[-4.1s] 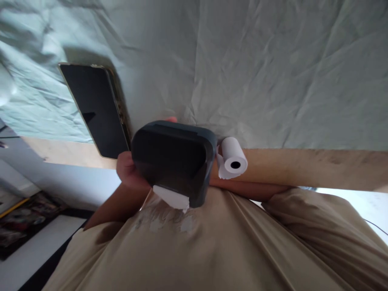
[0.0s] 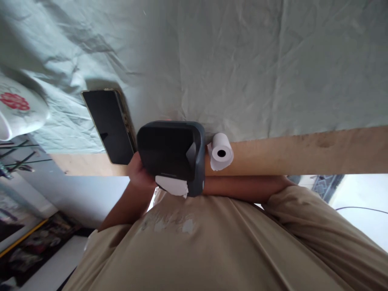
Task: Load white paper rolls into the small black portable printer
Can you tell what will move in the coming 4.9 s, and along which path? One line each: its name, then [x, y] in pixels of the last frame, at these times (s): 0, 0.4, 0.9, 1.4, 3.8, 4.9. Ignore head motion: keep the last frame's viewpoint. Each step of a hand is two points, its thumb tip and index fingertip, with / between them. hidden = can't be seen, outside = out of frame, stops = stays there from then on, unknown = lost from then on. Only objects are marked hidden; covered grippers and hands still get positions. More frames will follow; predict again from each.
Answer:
small black portable printer: [171, 157] [171, 152] [174, 148] [179, 160] [174, 172] [173, 185]
white paper roll with narrow core: [221, 151] [221, 151] [221, 151] hidden [228, 152] [180, 185]
left hand: [136, 140]/[148, 156] [143, 143]/[148, 147] [141, 139]/[161, 140] [144, 148]/[170, 156] [144, 171]/[166, 148] [149, 192]/[170, 147]

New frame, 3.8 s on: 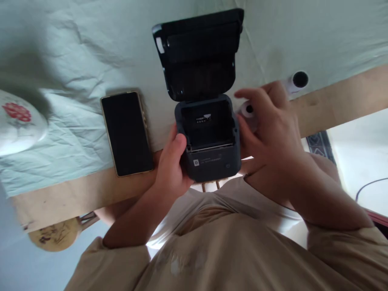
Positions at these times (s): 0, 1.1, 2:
small black portable printer: [207, 136] [211, 149] [215, 143]
white paper roll with narrow core: [249, 114] [225, 129] [220, 144]
left hand: [182, 127]/[193, 120] [196, 138]/[196, 118] [217, 163]/[198, 120]
right hand: [231, 119]/[235, 93] [223, 137]/[223, 130] [272, 108]/[296, 28]

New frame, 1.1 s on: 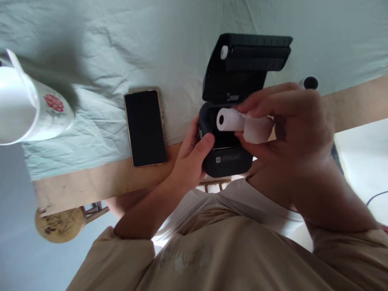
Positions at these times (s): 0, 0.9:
white paper roll with narrow core: [241, 122] [233, 139]
left hand: [217, 128]/[212, 114] [230, 155]/[212, 117]
right hand: [239, 129]/[243, 120] [286, 103]/[311, 35]

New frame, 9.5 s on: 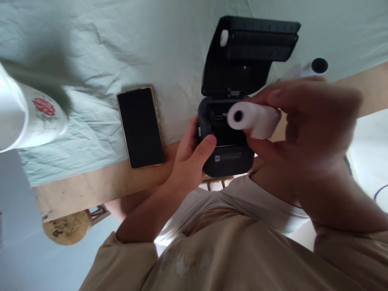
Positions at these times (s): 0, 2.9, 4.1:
small black portable printer: [226, 137] [233, 141] [228, 135]
white paper roll with narrow core: [252, 119] [239, 128] [268, 97]
left hand: [217, 131]/[212, 117] [233, 141]/[216, 114] [221, 133]/[215, 118]
right hand: [251, 125]/[245, 102] [251, 112]/[242, 115] [247, 116]/[261, 82]

